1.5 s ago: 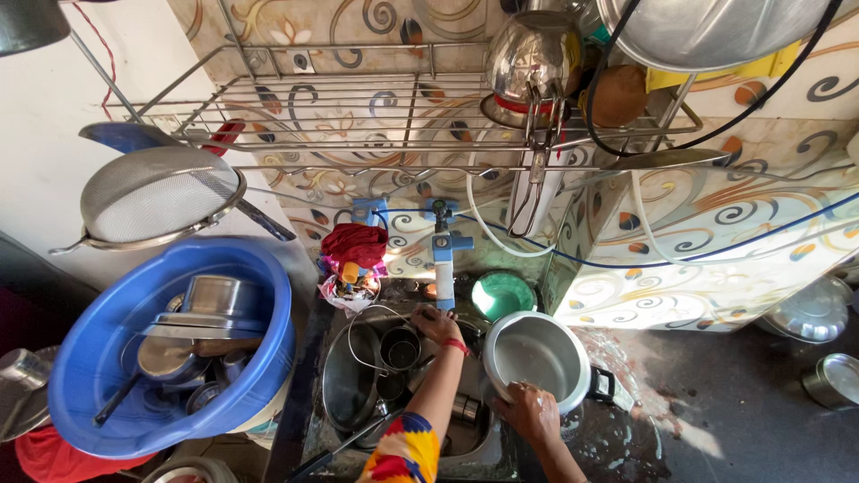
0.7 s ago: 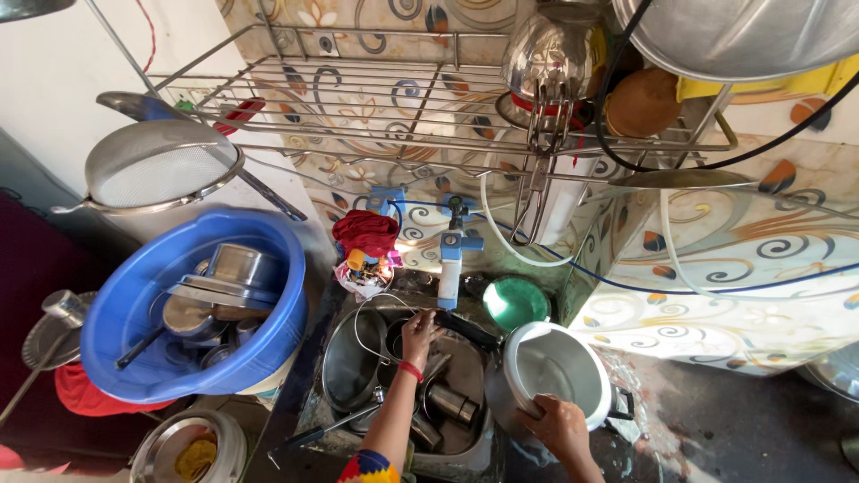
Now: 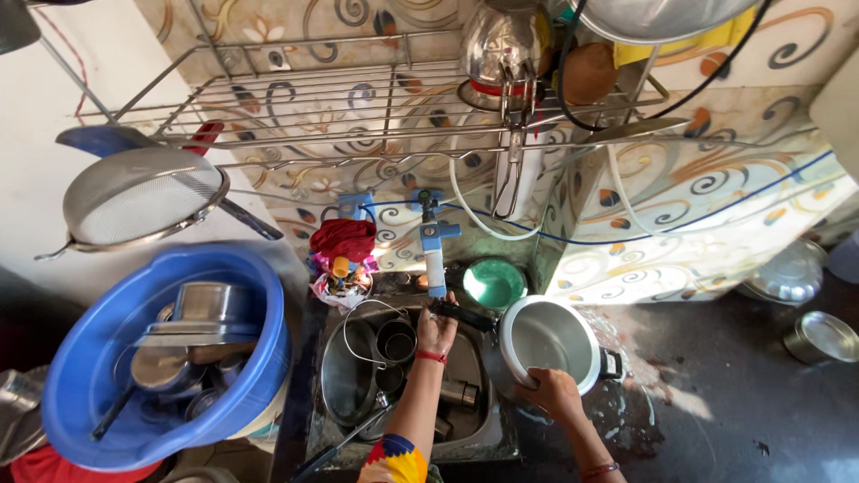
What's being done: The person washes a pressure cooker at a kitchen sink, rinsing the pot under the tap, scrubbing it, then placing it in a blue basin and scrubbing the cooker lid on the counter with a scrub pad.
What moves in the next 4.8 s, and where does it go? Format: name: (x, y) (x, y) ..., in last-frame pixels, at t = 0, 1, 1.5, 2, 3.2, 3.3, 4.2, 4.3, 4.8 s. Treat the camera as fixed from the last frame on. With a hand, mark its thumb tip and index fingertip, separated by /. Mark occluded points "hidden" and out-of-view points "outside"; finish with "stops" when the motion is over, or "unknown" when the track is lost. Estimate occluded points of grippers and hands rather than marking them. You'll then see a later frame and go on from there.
aluminium pressure cooker pot with black handles: (548, 346) (542, 355) (541, 350) (539, 346) (524, 342) (522, 343) (508, 343) (507, 344) (513, 339)
left hand: (423, 293)/(437, 289) (428, 291)/(438, 296) (453, 295)/(445, 308) (467, 335)/(471, 315) (468, 311)/(467, 309) (463, 311)/(465, 308) (451, 333)/(446, 332) (453, 323)/(449, 323) (447, 326)/(448, 319)
right hand: (516, 387)/(533, 387) (502, 397)/(517, 386) (503, 391)/(516, 386) (506, 386)/(525, 383) (487, 383)/(503, 375) (487, 385)/(504, 376) (476, 386)/(486, 379) (473, 384)/(488, 379) (479, 380)/(492, 373)

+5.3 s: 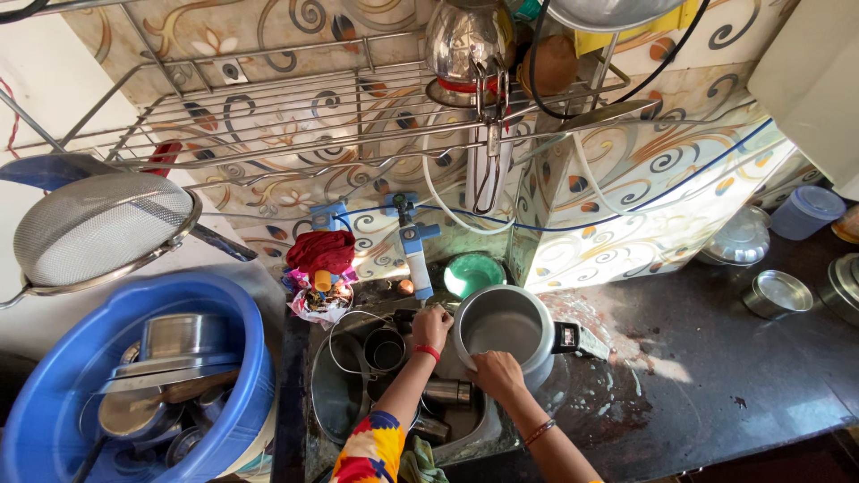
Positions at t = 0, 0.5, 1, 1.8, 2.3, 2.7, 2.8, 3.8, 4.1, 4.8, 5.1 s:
aluminium pressure cooker pot with black handles: (503, 334) (500, 332) (504, 332) (489, 354) (476, 357) (484, 344) (485, 342) (483, 342) (483, 342) (481, 343) (472, 351)
left hand: (449, 314)/(444, 315) (437, 331)/(442, 321) (445, 330)/(444, 320) (418, 338)/(416, 328) (451, 351)/(436, 314) (464, 336)/(447, 302) (466, 346)/(450, 300) (466, 337)/(447, 311) (453, 328)/(437, 314) (458, 321)/(445, 302) (400, 300)/(404, 298)
right hand: (465, 372)/(477, 367) (468, 377)/(480, 364) (473, 373)/(480, 364) (466, 351)/(483, 347) (475, 329)/(493, 341) (487, 314)/(495, 326) (490, 310)/(500, 322) (465, 306)/(475, 303) (468, 296)/(480, 306) (478, 303)/(476, 301) (473, 317)/(461, 312)

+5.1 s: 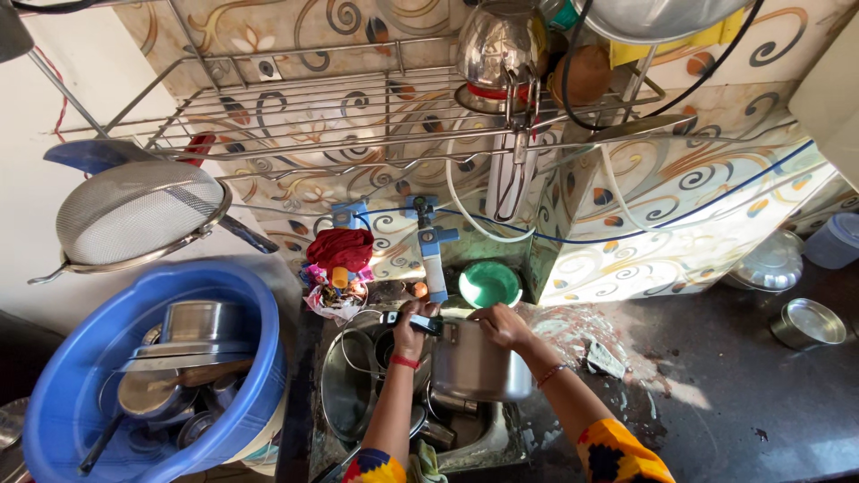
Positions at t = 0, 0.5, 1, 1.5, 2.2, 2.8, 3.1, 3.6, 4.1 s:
aluminium pressure cooker pot with black handles: (481, 358) (442, 340) (436, 334) (439, 337) (430, 342) (432, 347) (424, 346) (432, 349) (429, 353)
left hand: (413, 302)/(417, 300) (385, 300)/(384, 308) (355, 310)/(353, 311) (324, 338)/(335, 350) (354, 349)/(354, 361) (349, 355)/(350, 371) (349, 353)/(351, 368) (329, 366)/(334, 381) (327, 357)/(332, 368)
right hand: (484, 324)/(472, 318) (446, 281)/(444, 275) (426, 341)/(429, 310) (493, 311)/(467, 315) (478, 316)/(453, 328) (439, 298)/(446, 312) (436, 320)/(449, 301) (485, 333)/(475, 329) (486, 322)/(477, 318)

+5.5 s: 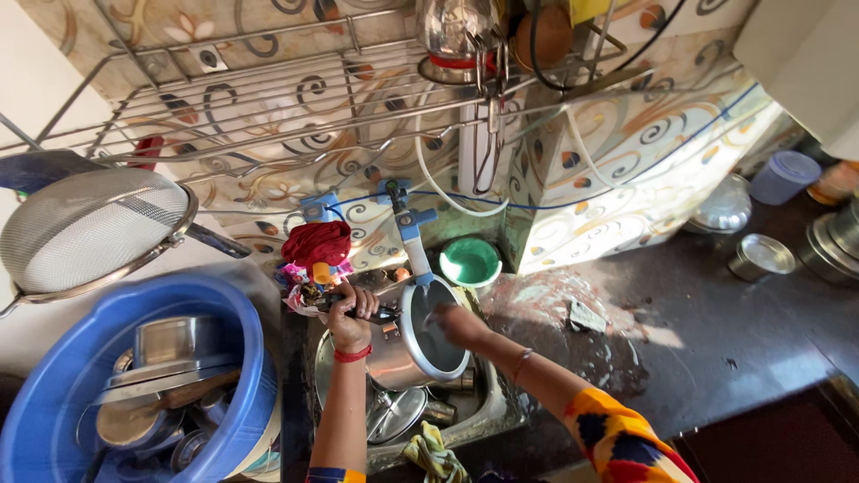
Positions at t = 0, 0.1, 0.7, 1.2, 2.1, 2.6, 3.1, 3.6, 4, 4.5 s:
aluminium pressure cooker pot with black handles: (417, 334) (416, 334) (415, 338) (408, 340) (416, 347) (405, 349) (435, 356) (431, 339) (437, 316) (448, 311)
left hand: (350, 299)/(349, 307) (350, 301)/(348, 309) (352, 317)/(351, 324) (364, 321)/(363, 330) (356, 324)/(355, 333) (363, 306)/(362, 311) (481, 290)/(471, 267) (406, 279)/(379, 264) (471, 302)/(450, 268) (410, 304)/(383, 282)
right hand: (444, 327)/(429, 327) (420, 326)/(417, 323) (408, 325)/(403, 319) (412, 314)/(409, 307) (411, 324)/(397, 317) (427, 327)/(426, 290) (465, 297)/(463, 301) (502, 302)/(485, 312) (496, 315)/(472, 311) (503, 332)/(474, 329)

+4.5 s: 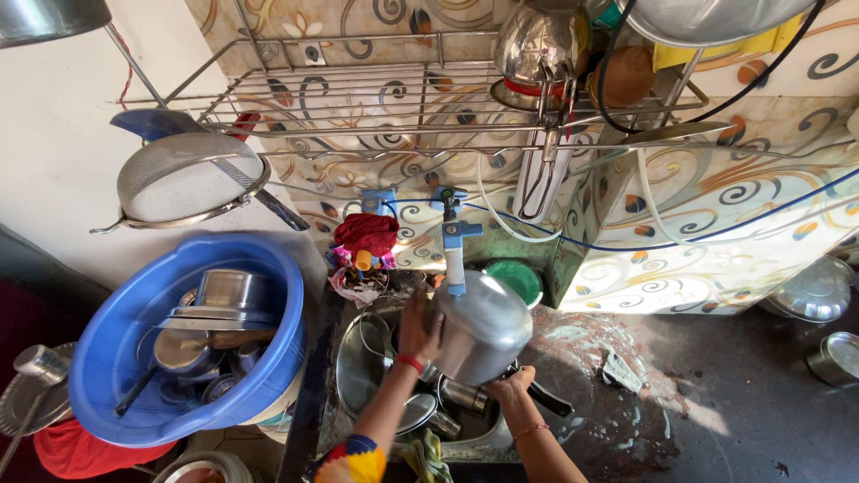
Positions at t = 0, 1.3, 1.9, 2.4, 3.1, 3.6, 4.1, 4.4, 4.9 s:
aluminium pressure cooker pot with black handles: (478, 329) (487, 353) (503, 358) (521, 348) (517, 360) (514, 358) (519, 370) (514, 367) (501, 355)
left hand: (442, 312)/(422, 284) (464, 312)/(474, 316) (443, 311)/(455, 306) (466, 304)/(468, 311) (465, 308)/(469, 313) (469, 300)/(456, 290) (470, 302)/(480, 295) (447, 284)/(454, 294) (462, 290)/(461, 290)
right hand: (529, 364)/(500, 353) (565, 358)/(552, 344) (564, 354)/(550, 348) (557, 350)/(544, 344) (548, 354)/(537, 349) (543, 354)/(533, 349) (543, 359)/(535, 354) (542, 357)/(536, 353) (580, 349)/(574, 344)

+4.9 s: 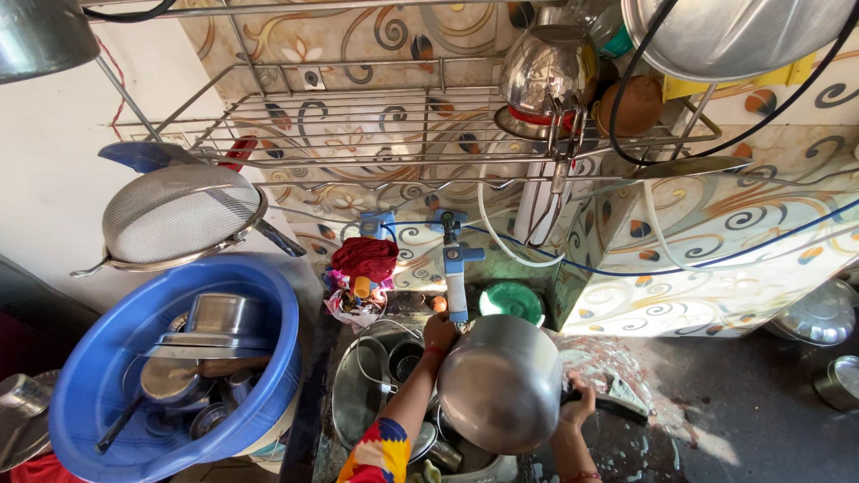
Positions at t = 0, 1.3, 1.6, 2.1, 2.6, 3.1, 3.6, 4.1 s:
aluminium pressure cooker pot with black handles: (499, 384) (470, 377) (469, 389) (461, 398) (447, 404) (400, 423) (399, 432) (398, 434)
left hand: (459, 316)/(457, 315) (452, 345)/(432, 316) (467, 350)/(452, 334) (460, 332)/(446, 340) (433, 351)/(425, 361) (437, 396)/(403, 402) (429, 404)/(399, 410) (431, 413)/(398, 419)
right hand: (581, 378)/(575, 373) (499, 334)/(503, 345) (481, 326)/(473, 313) (467, 303)/(461, 305) (489, 318)/(462, 319) (455, 311)/(442, 318) (449, 324)/(442, 330) (498, 315)/(487, 319)

